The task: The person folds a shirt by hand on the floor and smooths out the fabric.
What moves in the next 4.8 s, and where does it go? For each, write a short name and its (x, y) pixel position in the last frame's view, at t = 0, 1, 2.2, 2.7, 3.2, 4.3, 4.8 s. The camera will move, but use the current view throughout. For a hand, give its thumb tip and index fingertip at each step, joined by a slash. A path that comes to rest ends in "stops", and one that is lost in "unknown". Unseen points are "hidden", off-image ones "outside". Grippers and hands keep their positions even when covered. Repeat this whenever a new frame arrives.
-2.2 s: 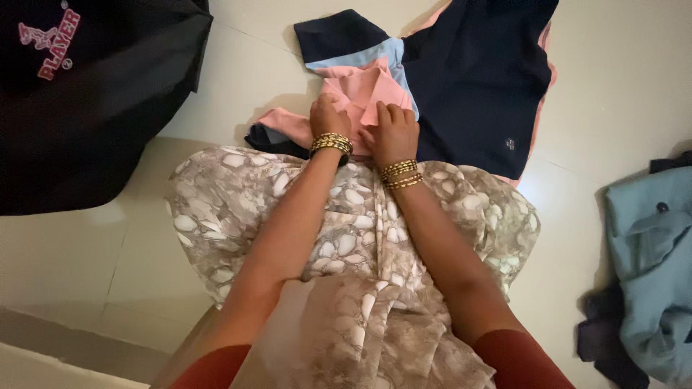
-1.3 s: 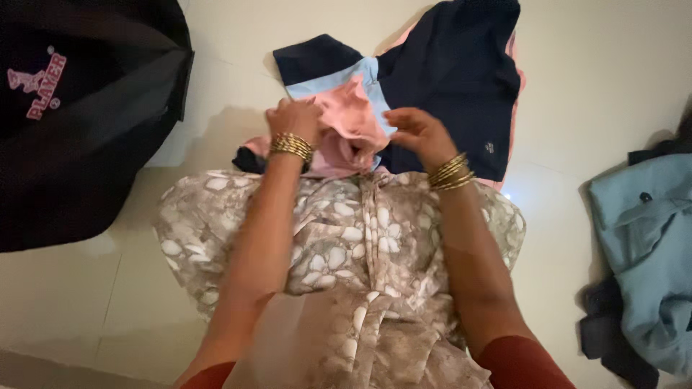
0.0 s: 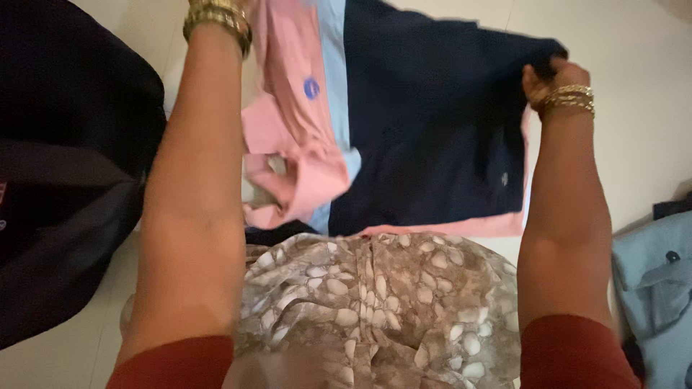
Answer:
navy, pink and light blue polo shirt: (395, 124) (392, 122) (369, 150) (366, 135) (364, 144) (362, 150) (352, 146)
left hand: (256, 5)/(232, 1) (248, 149)/(224, 133) (202, 157)/(203, 150) (240, 137)/(240, 132) (222, 136)/(222, 132) (227, 141)/(225, 138) (229, 136)/(227, 132)
right hand: (539, 62)/(539, 65) (509, 204)/(519, 192) (435, 231)/(452, 190) (324, 216)/(329, 182) (303, 223)/(304, 190) (344, 299)/(351, 291) (349, 310)/(349, 300)

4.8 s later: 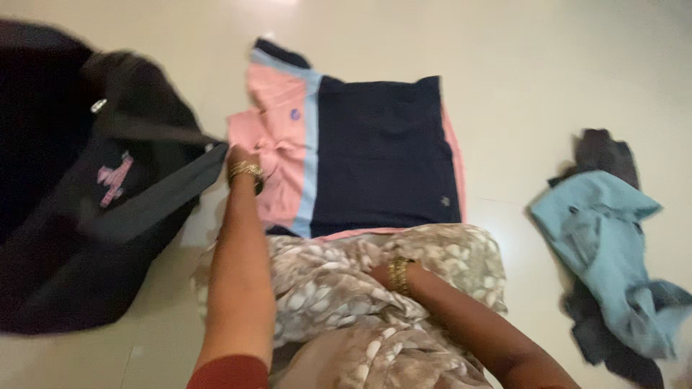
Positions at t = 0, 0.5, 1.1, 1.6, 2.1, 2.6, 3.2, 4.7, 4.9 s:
navy, pink and light blue polo shirt: (348, 157) (356, 156) (359, 152) (351, 150) (351, 151) (350, 149) (348, 142) (356, 145) (354, 145)
left hand: (258, 154)/(255, 154) (259, 153)/(256, 152) (242, 150)/(241, 150) (242, 153)/(244, 153) (245, 152)/(245, 153) (223, 160)/(219, 162) (252, 141)/(236, 132) (235, 150)/(234, 156) (236, 156)/(232, 161)
right hand: (363, 272)/(362, 269) (341, 259)/(336, 246) (331, 256)/(330, 257) (283, 186)/(283, 185) (272, 165)/(264, 157) (246, 146)/(245, 138) (249, 127)/(247, 128) (249, 147)/(245, 137) (251, 142)/(246, 137)

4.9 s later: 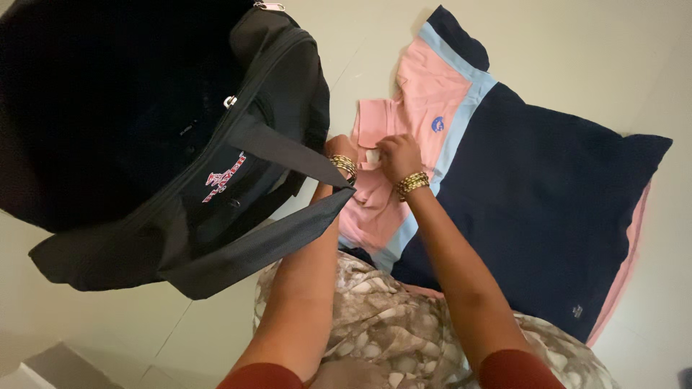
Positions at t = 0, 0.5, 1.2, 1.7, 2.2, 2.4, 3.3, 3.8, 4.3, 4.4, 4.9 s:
navy, pink and light blue polo shirt: (492, 198) (488, 202) (483, 206) (489, 202) (490, 204) (490, 203) (481, 211) (478, 218) (475, 214) (476, 214) (484, 213)
left hand: (357, 150)/(352, 153) (353, 156)/(350, 158) (373, 126)/(375, 128) (376, 150)/(379, 151) (381, 152)/(384, 152) (382, 154)/(386, 154) (375, 153)/(381, 153) (370, 148)/(388, 158) (386, 157)/(389, 155) (391, 166)/(392, 165) (405, 201)/(390, 179)
right hand: (381, 151)/(379, 144) (374, 169)/(376, 165) (387, 175)/(388, 171) (382, 142)/(361, 132) (397, 139)/(392, 128) (407, 134)/(398, 128) (392, 196)/(399, 183) (402, 203)/(405, 208) (403, 199)/(410, 189) (397, 198)/(412, 179) (398, 210)/(402, 210)

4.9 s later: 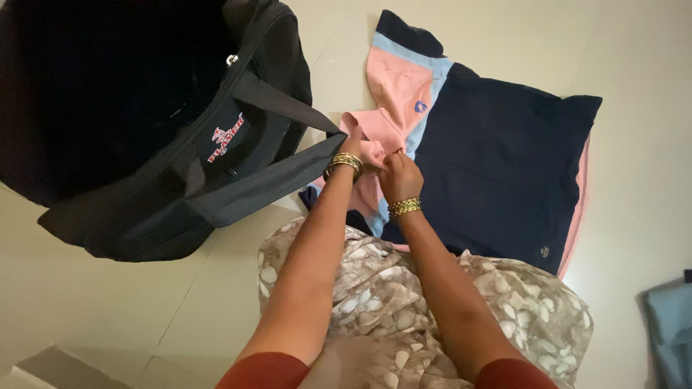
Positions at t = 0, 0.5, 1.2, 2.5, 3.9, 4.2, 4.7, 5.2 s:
navy, pink and light blue polo shirt: (460, 160) (457, 157) (479, 170) (487, 181) (495, 179) (495, 177) (497, 176) (498, 171)
left hand: (388, 166)/(371, 149) (378, 154)/(368, 156) (410, 178)/(411, 171) (408, 164)/(411, 158) (381, 152)/(382, 150) (413, 169)/(419, 152) (439, 201)/(444, 184) (436, 205)/(440, 187)
right hand: (384, 163)/(387, 162) (380, 177)/(385, 177) (438, 187)/(442, 186) (472, 187)/(477, 182) (481, 188)/(480, 184) (472, 186)/(471, 182) (461, 191)/(459, 187) (457, 196)/(457, 188)

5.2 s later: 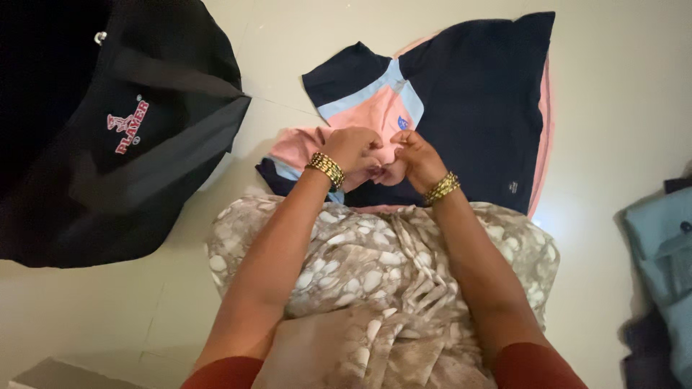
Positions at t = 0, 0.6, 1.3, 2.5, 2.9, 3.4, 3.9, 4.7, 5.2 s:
left hand: (376, 163)/(378, 143) (367, 138)/(361, 131) (351, 111)/(343, 109) (347, 128)/(355, 104) (342, 121)/(329, 101) (341, 125)/(340, 115) (335, 122)/(340, 113) (378, 138)/(377, 133) (355, 125)/(353, 124)
right hand: (396, 151)/(394, 142) (396, 142)/(397, 128) (393, 149)/(395, 149) (398, 143)/(403, 142) (397, 145)/(396, 139) (392, 148)/(396, 137) (407, 138)/(407, 133) (395, 144)/(395, 137) (416, 137)/(420, 132)

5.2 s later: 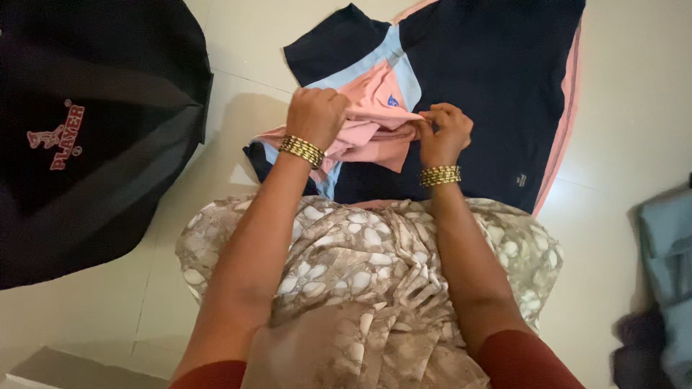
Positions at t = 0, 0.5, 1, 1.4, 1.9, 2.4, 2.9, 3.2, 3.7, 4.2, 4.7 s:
navy, pink and light blue polo shirt: (435, 99) (441, 107) (437, 105) (436, 108) (440, 111) (437, 111) (429, 110) (431, 111) (423, 115) (423, 114) (412, 114)
left hand: (346, 110)/(344, 109) (359, 153)/(358, 144) (354, 153)/(352, 148) (354, 155)/(351, 148) (355, 157)/(352, 149) (352, 157)/(350, 154) (326, 171)/(333, 149) (326, 169)/(323, 152) (339, 131)/(332, 120) (361, 140)/(354, 127) (349, 133)/(344, 127)
right hand: (418, 120)/(423, 114) (358, 183)/(364, 147) (385, 156)/(406, 128) (362, 178)/(368, 146) (401, 150)/(427, 128) (390, 156)/(415, 132) (389, 156)/(401, 134) (361, 174)/(357, 157) (386, 119)/(391, 107) (396, 121)/(395, 110) (405, 115)/(404, 112)

